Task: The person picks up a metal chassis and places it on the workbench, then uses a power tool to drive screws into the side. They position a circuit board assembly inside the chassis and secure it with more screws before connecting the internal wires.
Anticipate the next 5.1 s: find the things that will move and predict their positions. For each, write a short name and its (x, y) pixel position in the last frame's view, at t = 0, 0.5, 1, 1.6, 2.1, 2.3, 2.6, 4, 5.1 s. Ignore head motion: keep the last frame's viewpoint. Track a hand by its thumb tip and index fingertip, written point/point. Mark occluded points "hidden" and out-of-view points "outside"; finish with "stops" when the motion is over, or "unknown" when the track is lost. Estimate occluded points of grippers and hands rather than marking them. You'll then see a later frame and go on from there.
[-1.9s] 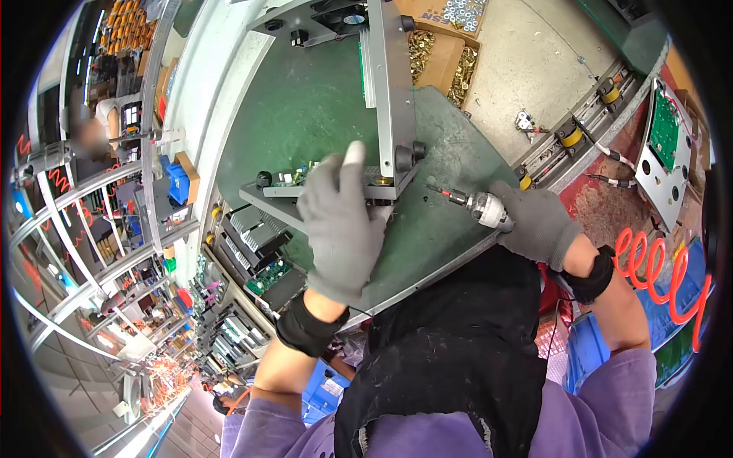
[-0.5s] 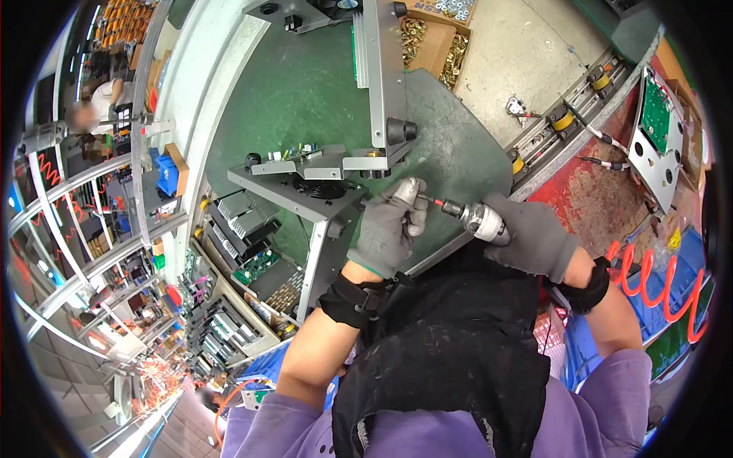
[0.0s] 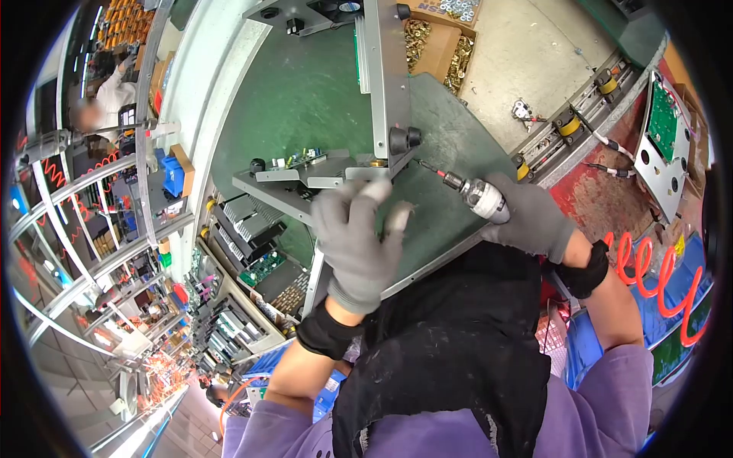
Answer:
pneumatic screwdriver: (482, 198) (475, 174) (472, 165) (469, 156) (473, 226) (369, 335) (302, 361) (323, 356) (503, 228)
gray metal chassis: (381, 87) (381, 84) (381, 85) (383, 82) (363, 62) stops
left hand: (401, 206)/(378, 175) (383, 182)/(365, 151) (382, 181)/(368, 151) (386, 178)/(371, 143) (402, 258)/(367, 209) (375, 350)/(361, 316) (306, 390)/(321, 377) (225, 328)/(250, 323) (392, 207)/(378, 186)
right hand: (487, 234)/(487, 190) (493, 207)/(480, 156) (508, 174)/(474, 139) (496, 152)/(473, 133) (498, 220)/(463, 200) (389, 338)/(337, 332) (317, 353)/(283, 347) (347, 392)/(315, 341) (512, 291)/(514, 214)

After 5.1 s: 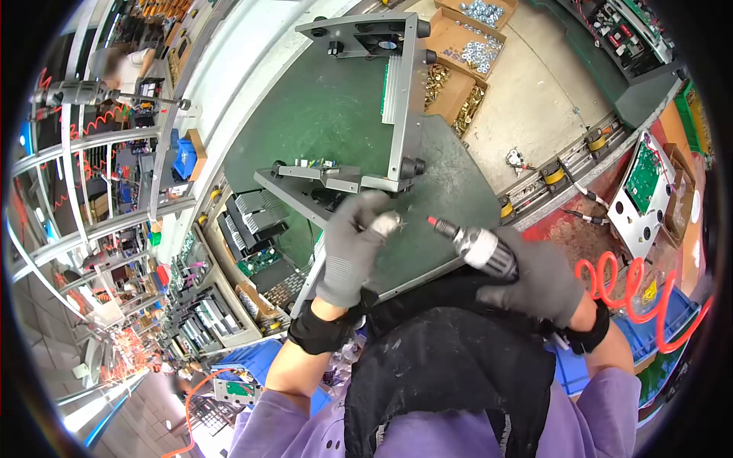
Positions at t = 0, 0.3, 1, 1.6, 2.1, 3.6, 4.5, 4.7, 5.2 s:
pneumatic screwdriver: (481, 248) (474, 221) (473, 206) (473, 216) (472, 211) (474, 208) (479, 220) (479, 229) (482, 231)
left hand: (398, 220)/(387, 202) (400, 198)/(383, 173) (399, 197)/(384, 177) (392, 198)/(385, 178) (393, 196)/(384, 177) (396, 195)/(386, 179) (379, 185)/(389, 167) (387, 184)/(398, 167) (388, 175)/(398, 154)
right hand: (484, 299)/(491, 239) (481, 264)/(492, 217) (491, 234)/(488, 188) (487, 254)/(491, 205) (489, 248)/(491, 198) (489, 248)/(489, 195) (484, 259)/(497, 205) (482, 267)/(499, 218) (486, 267)/(501, 218)

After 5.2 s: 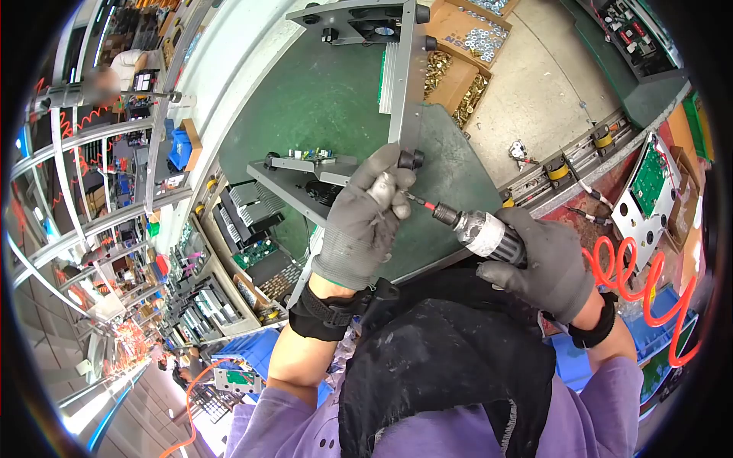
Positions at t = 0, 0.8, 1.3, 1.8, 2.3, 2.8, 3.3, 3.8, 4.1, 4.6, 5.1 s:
pneumatic screwdriver: (482, 234) (497, 202) (470, 199) (464, 194) (470, 197) (467, 199) (465, 194) (465, 188) (465, 188) (468, 192) (465, 200)
left hand: (383, 173)/(394, 149) (366, 174)/(374, 160) (425, 148)/(406, 169) (414, 152)/(414, 152) (412, 156)/(408, 158) (424, 146)/(406, 168) (414, 154)/(413, 153) (423, 146)/(411, 164) (417, 151)/(414, 153) (419, 145)/(415, 153) (421, 142)/(414, 154)
right hand: (484, 272)/(503, 221) (497, 249)/(509, 198) (483, 235)/(489, 195) (480, 220)/(482, 185) (481, 229)/(487, 191) (479, 231)/(486, 193) (482, 225)/(484, 184) (481, 209)/(478, 172) (481, 206)/(479, 175) (481, 218)/(485, 181) (478, 231)/(483, 190)

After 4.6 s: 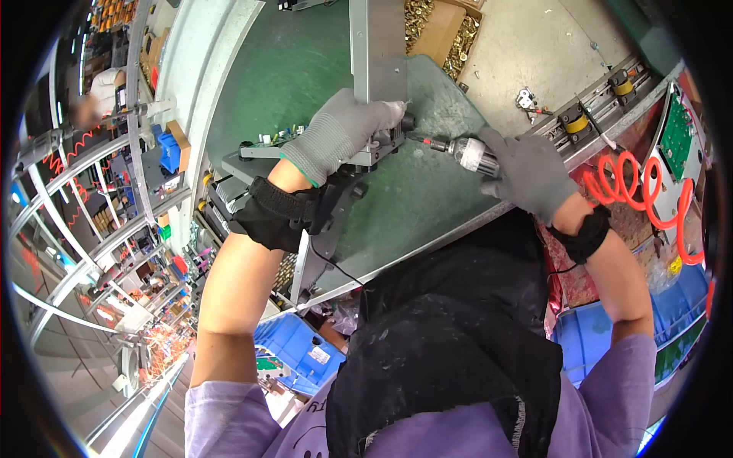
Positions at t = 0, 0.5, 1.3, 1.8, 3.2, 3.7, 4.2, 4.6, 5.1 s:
pneumatic screwdriver: (471, 155) (468, 165) (470, 169) (471, 168) (413, 277) (398, 299) (327, 346) (265, 334) (284, 335)
gray metal chassis: (374, 53) (376, 51) (377, 46) (377, 44) (368, 30) stops
left hand: (399, 106)/(398, 115) (400, 103)/(397, 117) (401, 109)/(391, 130) (400, 109)/(389, 128) (267, 282)/(267, 275) (255, 242)/(249, 240) (237, 269)/(236, 257) (217, 308)/(223, 302) (226, 301)/(246, 298)
right hand: (490, 184)/(490, 139) (487, 201)/(488, 151) (486, 216)/(487, 154) (485, 216)/(487, 152) (414, 303)/(422, 266) (394, 326)/(413, 292) (322, 365)/(336, 332) (277, 357)/(262, 325) (295, 360)/(282, 324)

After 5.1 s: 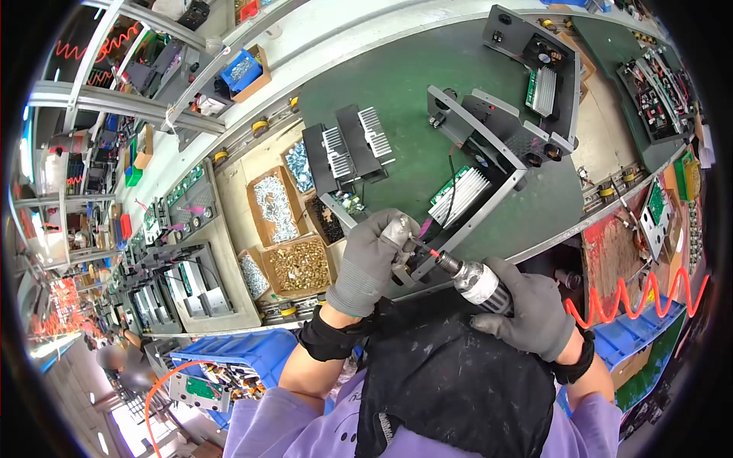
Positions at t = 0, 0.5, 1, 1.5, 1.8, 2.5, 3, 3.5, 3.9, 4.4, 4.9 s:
pneumatic screwdriver: (479, 285) (486, 259) (524, 251) (552, 266) (547, 273) (535, 249) (534, 249) (526, 243) (532, 235) (525, 233) (522, 269)
circuit board assembly with heatsink: (329, 157) (329, 157) (328, 156) (372, 118) (449, 176) (454, 176) (449, 176) (450, 179) (453, 181) stops
left hand: (406, 216)/(415, 231) (390, 196)/(411, 205) (327, 144)/(329, 159) (369, 178)/(367, 167) (423, 209)/(425, 208) (430, 215)/(437, 212) (424, 212)/(434, 209) (427, 216)/(433, 214) (431, 217)/(434, 213) (495, 203)/(491, 198) (469, 227)/(481, 211)
right hand: (474, 330)/(491, 262) (484, 308)/(496, 239) (513, 295)/(532, 234) (536, 316)/(559, 255) (536, 317)/(558, 262) (534, 284)/(546, 243) (533, 282)/(545, 242) (529, 273)/(540, 234) (546, 250)/(545, 225) (536, 255)/(543, 233) (521, 300)/(535, 259)

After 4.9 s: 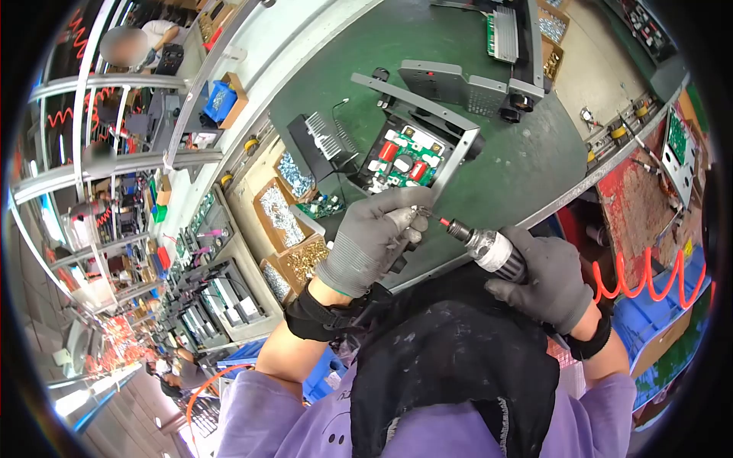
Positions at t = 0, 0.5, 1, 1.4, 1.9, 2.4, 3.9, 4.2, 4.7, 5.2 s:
pneumatic screwdriver: (493, 251) (458, 265) (473, 248) (618, 122) (605, 55) (587, 44) (580, 34) (578, 29) (573, 30) (621, 155)
circuit board assembly with heatsink: (322, 142) (322, 142) (322, 142) (315, 110) (491, 3) (495, 3) (488, 11) stops
left hand: (409, 214)/(427, 193) (367, 244)/(387, 228) (284, 170)/(273, 161) (314, 107)/(316, 102) (497, 31)/(498, 26) (499, 28)/(507, 21) (497, 36)/(504, 27) (496, 35)/(507, 25) (476, 13)/outside (329, 176)/(313, 167)
right hand: (496, 287)/(508, 237) (475, 299)/(475, 242) (471, 293)/(474, 222) (629, 164)/(608, 119) (625, 86)/(613, 56) (611, 68)/(595, 43) (599, 49)/(590, 35) (596, 39)/(588, 27) (590, 38)/(582, 25) (618, 169)/(623, 147)

